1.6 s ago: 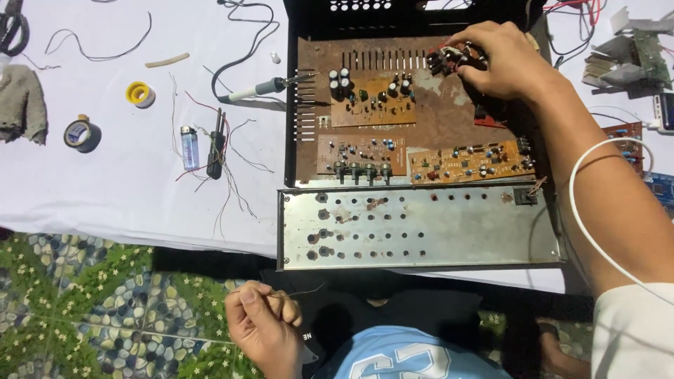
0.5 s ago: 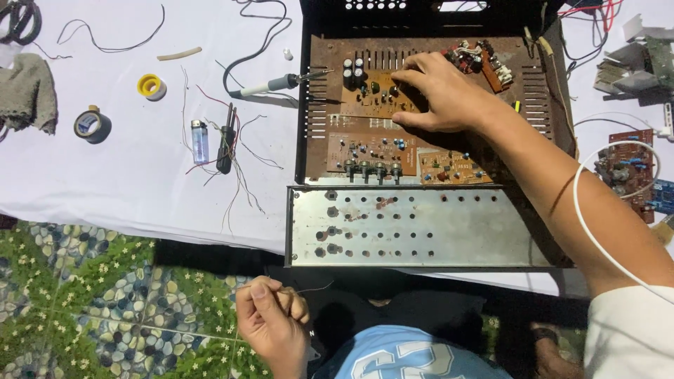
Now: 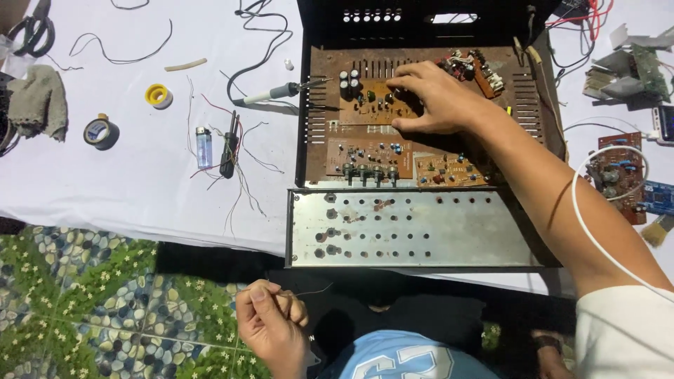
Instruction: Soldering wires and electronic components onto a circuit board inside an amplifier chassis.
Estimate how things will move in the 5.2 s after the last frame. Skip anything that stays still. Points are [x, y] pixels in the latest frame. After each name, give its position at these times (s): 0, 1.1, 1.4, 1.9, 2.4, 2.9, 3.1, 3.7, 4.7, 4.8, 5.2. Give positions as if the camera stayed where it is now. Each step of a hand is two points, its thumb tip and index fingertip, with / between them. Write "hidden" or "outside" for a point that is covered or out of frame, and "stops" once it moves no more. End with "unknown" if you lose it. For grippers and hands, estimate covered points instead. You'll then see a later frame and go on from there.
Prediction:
long narrow orange circuit board: [467, 169] [467, 169] [467, 169] [473, 172] [473, 146] [450, 133] [453, 134] [449, 139] [456, 131] [451, 133] [446, 135]
right hand: [395, 126]/[390, 82] [403, 161]/[390, 126] [461, 162]/[450, 119] [466, 171]/[468, 153] [477, 136]/[476, 128] [458, 112]/[467, 110] [458, 113]/[467, 118] [411, 126]/[413, 77] [443, 140]/[439, 78] [431, 133]/[428, 85] [454, 100]/[458, 48]

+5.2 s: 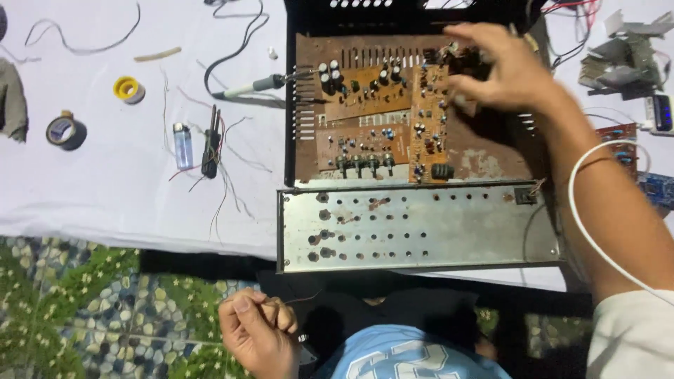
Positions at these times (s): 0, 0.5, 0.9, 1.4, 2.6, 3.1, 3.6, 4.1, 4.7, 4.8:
soldering iron with white and grey handle: [264, 83] [264, 83] [264, 83] [264, 83] [264, 83] [264, 83] [264, 83] [260, 93] [317, 66] [375, 61]
thin solder wire: [283, 303] [280, 304] [281, 307] [285, 307] [287, 295] [244, 281] [241, 294] [202, 302] [208, 194] [238, 163]
connector board with wire bundle: [460, 56] [473, 42] [467, 68] stops
small red circuit board: [488, 108] [488, 108] [489, 115] [498, 134] stops
left hand: [241, 299]/[258, 305] [235, 302]/[254, 306] [237, 303]/[256, 308] [242, 304]/[260, 309] [252, 293]/[268, 294] [269, 282]/[287, 278] [246, 294]/[266, 295] [222, 295]/[238, 285] [208, 198]/[221, 193] [229, 163]/[244, 157]
right hand: [444, 86]/[446, 29] [487, 51]/[485, 31] [497, 107]/[500, 72] [474, 160]/[476, 108] [421, 200]/[406, 124] [323, 315]/[306, 295] [307, 254]/[308, 262] [247, 104]/[248, 74] [282, 21]/[307, 44] [364, 29]/[379, 45]

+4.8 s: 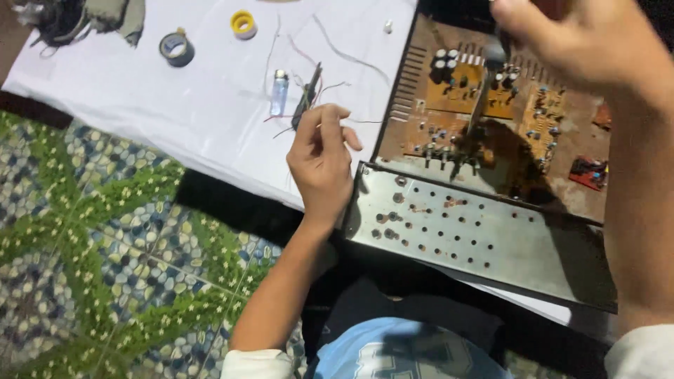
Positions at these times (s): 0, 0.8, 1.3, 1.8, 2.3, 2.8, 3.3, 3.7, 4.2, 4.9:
soldering iron with white and grey handle: [497, 46] [500, 86] [505, 79] [502, 81] [499, 85] [501, 86] [497, 90] stops
thin solder wire: [342, 118] [434, 73] [432, 84] [440, 92] [436, 96] [441, 95] [438, 99] stops
left hand: [335, 116]/[348, 114] [430, 67]/[435, 71] [426, 79]/[433, 74] [431, 80]/[436, 79] [429, 83]/[432, 77] [435, 85]/[438, 82] [435, 90]/[440, 88] stops
right hand: [504, 8]/[512, 30] [512, 64]/[507, 66] [522, 59]/[523, 60] [517, 63]/[523, 63] [514, 67]/[518, 67] [516, 66]/[523, 64] [510, 72]/[518, 70] stops

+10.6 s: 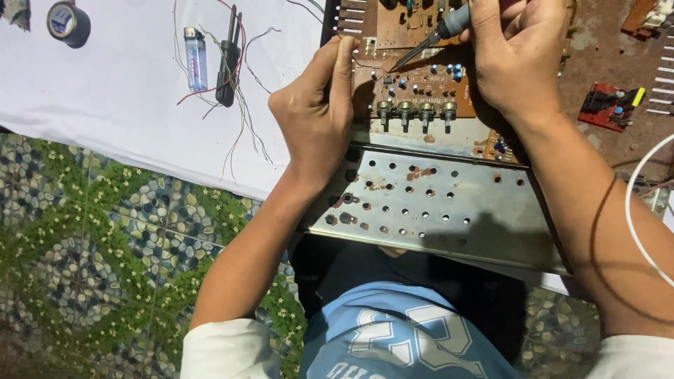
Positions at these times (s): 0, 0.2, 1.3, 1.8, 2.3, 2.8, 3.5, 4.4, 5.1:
soldering iron with white and grey handle: [457, 20] [463, 14] [453, 23] [455, 22] [461, 18] [504, 3] [532, 5] [516, 17] [509, 16]
thin solder wire: [354, 60] [357, 60] [358, 64] [360, 63] [360, 64] [382, 56] [429, 17] [332, 74] [329, 88]
left hand: [348, 51]/[354, 34] [351, 51]/[352, 35] [354, 52]/[357, 35] [353, 52]/[356, 34] [353, 50]/[358, 36] [377, 46]/[386, 30] [423, 16]/outside [349, 84]/[357, 75] [336, 89]/[334, 76]
right hand: outside outside [469, 0]/[468, 21] [475, 1]/[474, 8] outside/[490, 3] outside outside outside/[540, 3] outside/[534, 3]

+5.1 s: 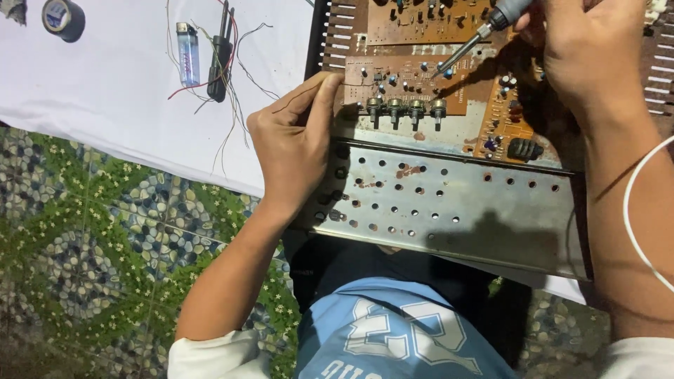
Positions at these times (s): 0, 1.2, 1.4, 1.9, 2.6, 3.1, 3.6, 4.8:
soldering iron with white and grey handle: [509, 11] [452, 9] [449, 9] [459, 16] [450, 20] [450, 19] [450, 22] [456, 20]
left hand: [333, 83]/[332, 70] [319, 78]/[320, 64] [330, 78]/[333, 66] [327, 78]/[334, 71] [330, 79]/[335, 70] [328, 80]/[334, 73] [327, 79]/[330, 68] [320, 80]/[323, 72]
right hand: outside outside outside outside/[472, 12] outside/[470, 12] outside/[474, 10] outside/[464, 13] outside/[482, 20]

